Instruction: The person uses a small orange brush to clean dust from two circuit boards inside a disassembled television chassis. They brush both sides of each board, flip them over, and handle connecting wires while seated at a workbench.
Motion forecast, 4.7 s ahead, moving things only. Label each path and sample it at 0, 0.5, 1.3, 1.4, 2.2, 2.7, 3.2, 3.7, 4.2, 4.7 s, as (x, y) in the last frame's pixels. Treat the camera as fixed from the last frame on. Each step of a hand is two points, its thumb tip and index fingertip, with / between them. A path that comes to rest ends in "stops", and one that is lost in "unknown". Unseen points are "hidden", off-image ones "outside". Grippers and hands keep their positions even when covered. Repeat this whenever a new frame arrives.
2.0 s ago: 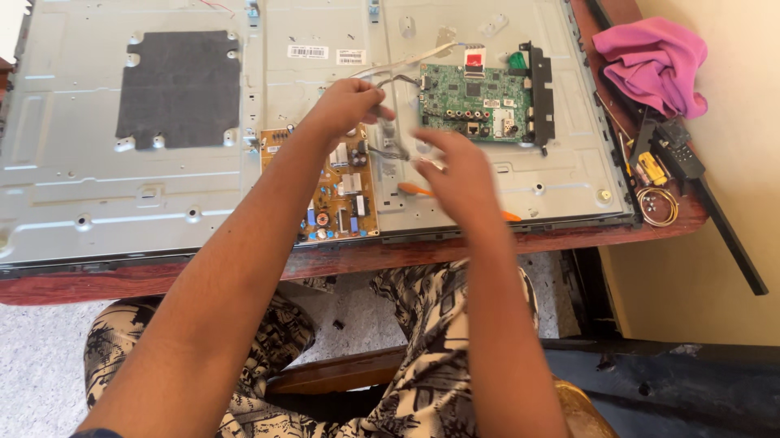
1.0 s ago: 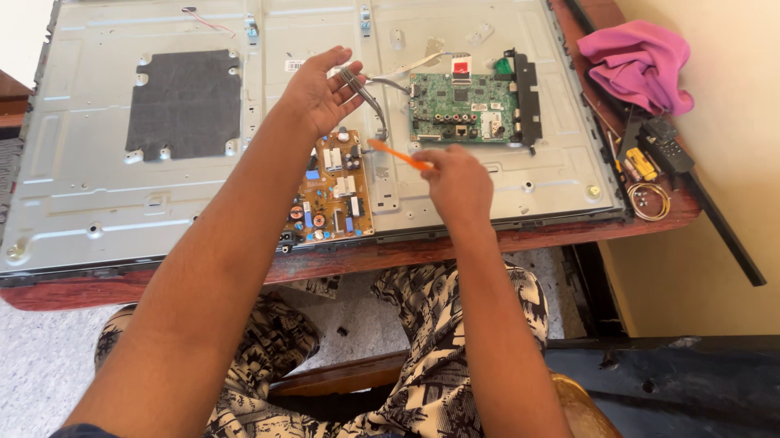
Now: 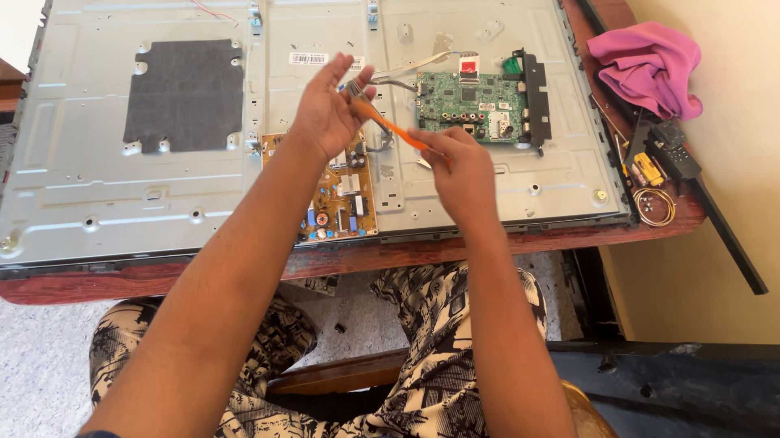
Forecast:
orange toothbrush: (399, 131) (413, 142) (383, 148) (392, 134) (415, 119) (410, 122) (404, 138) (398, 147) (417, 152) (399, 157)
grey wire bundle: (358, 94) (351, 111) (365, 123) (362, 126) (366, 126) (365, 129) (363, 126) (366, 128) (360, 123) (357, 122)
left hand: (341, 57)/(352, 58) (331, 60)/(344, 59) (349, 139)/(356, 140) (347, 140)/(357, 129) (349, 142)/(355, 127) (350, 143)/(356, 128) (349, 142)/(353, 127) (349, 143)/(347, 126) stops
right hand: (423, 150)/(410, 126) (439, 164)/(429, 140) (406, 166)/(389, 149) (418, 159)/(399, 139) (434, 146)/(423, 123) (430, 150)/(413, 123) (435, 159)/(409, 137) (430, 168)/(403, 146) (434, 162)/(422, 146) (415, 162)/(398, 152)

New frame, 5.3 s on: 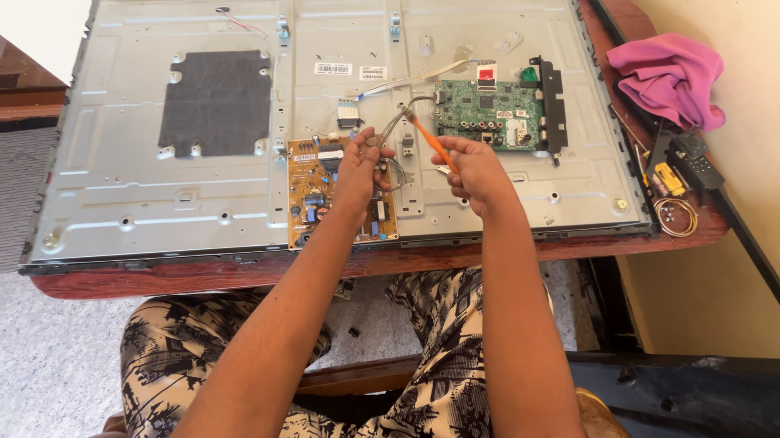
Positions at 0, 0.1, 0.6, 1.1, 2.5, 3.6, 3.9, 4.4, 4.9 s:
orange toothbrush: (435, 145) (427, 162) (423, 163) (420, 159) (427, 175) (662, 91) (648, 102) (443, 227) (447, 179)
green circuit board with black bracket: (496, 114) (496, 114) (496, 114) (496, 114) (496, 114) (515, 112) (503, 57) (343, 201) (348, 203)
grey wire bundle: (384, 131) (382, 130) (382, 131) (378, 120) (388, 94) (393, 115) (365, 118) (258, 214) (264, 213)
white ribbon cable with connector: (409, 80) (409, 80) (409, 80) (409, 80) (409, 80) (409, 80) (349, 106) (234, 155) (216, 160)
left hand: (375, 149)/(372, 130) (374, 148)/(371, 130) (375, 147)/(371, 129) (372, 114)/(370, 106) (383, 99)/(394, 105) (387, 116)/(395, 121) (370, 153)/(376, 150) (259, 247)/(268, 231) (277, 251)/(251, 210)
right hand: (448, 154)/(434, 140) (439, 167)/(421, 155) (442, 169)/(424, 158) (441, 166)/(421, 154) (470, 191)/(440, 175) (569, 95)/(618, 96) (566, 83)/(617, 81) (402, 222)/(427, 218) (421, 214)/(439, 208)

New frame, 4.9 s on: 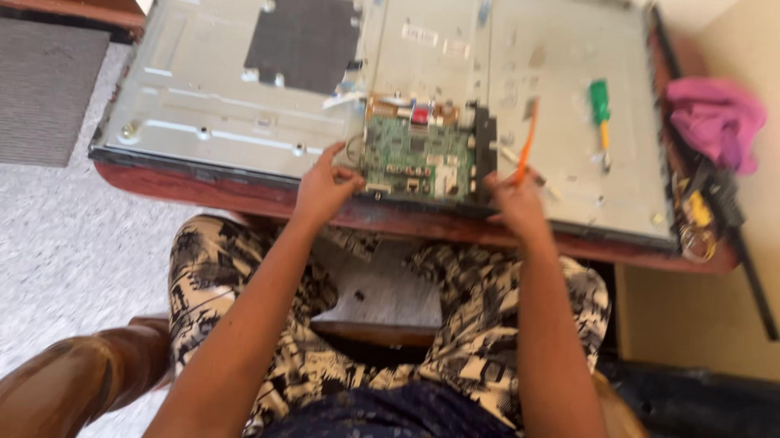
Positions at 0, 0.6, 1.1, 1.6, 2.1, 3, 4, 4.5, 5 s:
orange toothbrush: (526, 148) (440, 147) (424, 141) (432, 154) (447, 156) (463, 125) (461, 110) (468, 111) (457, 120)
green circuit board with black bracket: (425, 156) (429, 139) (432, 140) (430, 141) (430, 140) (431, 140) (432, 144) stops
grey wire bundle: (350, 148) (355, 130) stops
left hand: (362, 184)/(341, 143) (364, 159)/(347, 132) (368, 167)/(349, 133) stops
right hand: (496, 177)/(510, 176) (468, 166)/(460, 150) (454, 159)/(447, 150) (465, 169)/(452, 159) (478, 176)/(471, 159) (486, 152)/(477, 135) (496, 143)/(483, 116) (497, 136)/(485, 118) (476, 154)/(463, 128)

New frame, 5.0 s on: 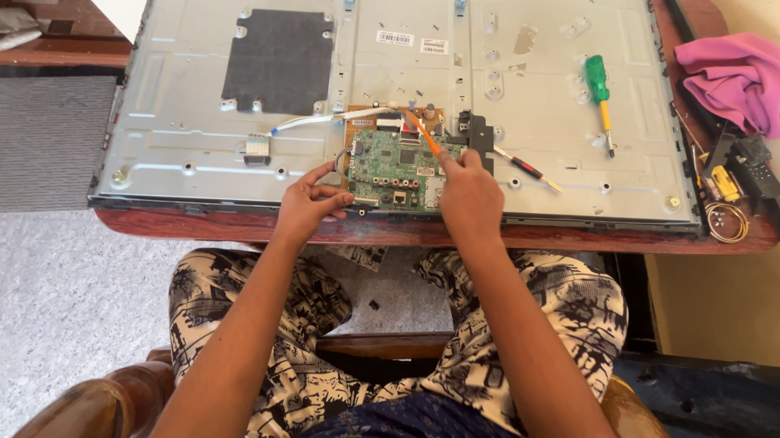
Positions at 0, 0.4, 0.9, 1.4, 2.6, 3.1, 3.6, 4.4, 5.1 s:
orange toothbrush: (431, 144) (429, 140) (428, 143) (424, 145) (367, 193) (410, 167) (410, 192) (401, 224) (369, 209)
white ribbon cable with connector: (327, 118) (327, 118) (327, 118) (332, 117) (241, 139) (248, 154) (299, 150) (323, 151) (316, 178)
left hand: (348, 197)/(332, 164) (347, 198)/(330, 164) (353, 196)/(333, 163) (271, 160)/(238, 148) (289, 168)/(326, 148) (320, 171)/(330, 170) (344, 167)/(352, 153) (348, 175)/(351, 173) (319, 214)/(317, 202)
right hand: (454, 176)/(439, 150) (449, 172)/(435, 148) (447, 178)/(437, 154) (445, 177)/(436, 156) (415, 216)/(384, 189) (455, 195)/(430, 167) (459, 209)/(431, 184) (449, 227)/(420, 211) (413, 220)/(390, 204)

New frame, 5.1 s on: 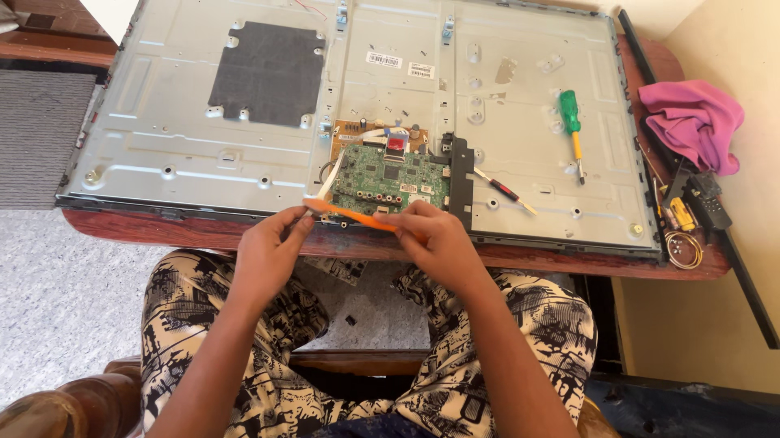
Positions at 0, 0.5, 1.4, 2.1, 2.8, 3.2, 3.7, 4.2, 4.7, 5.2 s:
orange toothbrush: (360, 218) (380, 198) (414, 165) (348, 217) (389, 182) (400, 177) (429, 172) (423, 186) (394, 189) (385, 175)
white ribbon cable with connector: (336, 168) (347, 174) (327, 167) (336, 162) (335, 169) (334, 169) (330, 158) (325, 138) stops
left hand: (309, 220)/(307, 209) (307, 222)/(308, 211) (307, 222)/(283, 180) (264, 207)/(273, 218) (265, 206)/(276, 212) (263, 202)/(275, 209) (262, 196)/(276, 197) (326, 194)/(325, 184) (360, 219)/(336, 181) (358, 221)/(337, 182)
right hand: (402, 230)/(380, 213) (419, 212)/(400, 194) (447, 199)/(435, 170) (381, 233)/(358, 212) (412, 203)/(398, 186) (423, 200)/(408, 182) (450, 196)/(439, 179) (444, 203)/(431, 190) (425, 204)/(410, 191) (410, 196)/(403, 188)

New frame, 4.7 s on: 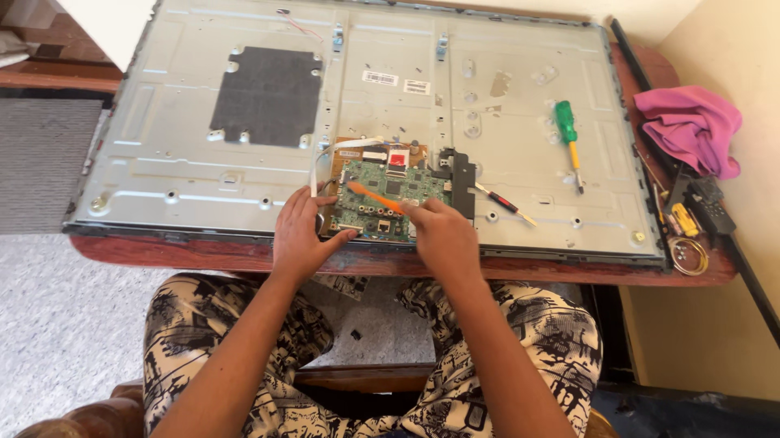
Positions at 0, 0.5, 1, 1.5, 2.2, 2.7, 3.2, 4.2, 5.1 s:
orange toothbrush: (388, 202) (379, 188) (381, 203) (390, 204) (386, 202) (435, 198) (447, 215) (472, 217) (470, 178)
right hand: (419, 216)/(404, 204) (404, 208)/(397, 200) (415, 214)/(406, 206) (423, 208)/(410, 203) (411, 217)/(404, 211) (449, 222)/(446, 214) (456, 239)/(460, 227) (482, 245)/(483, 228) (471, 202)/(474, 184)

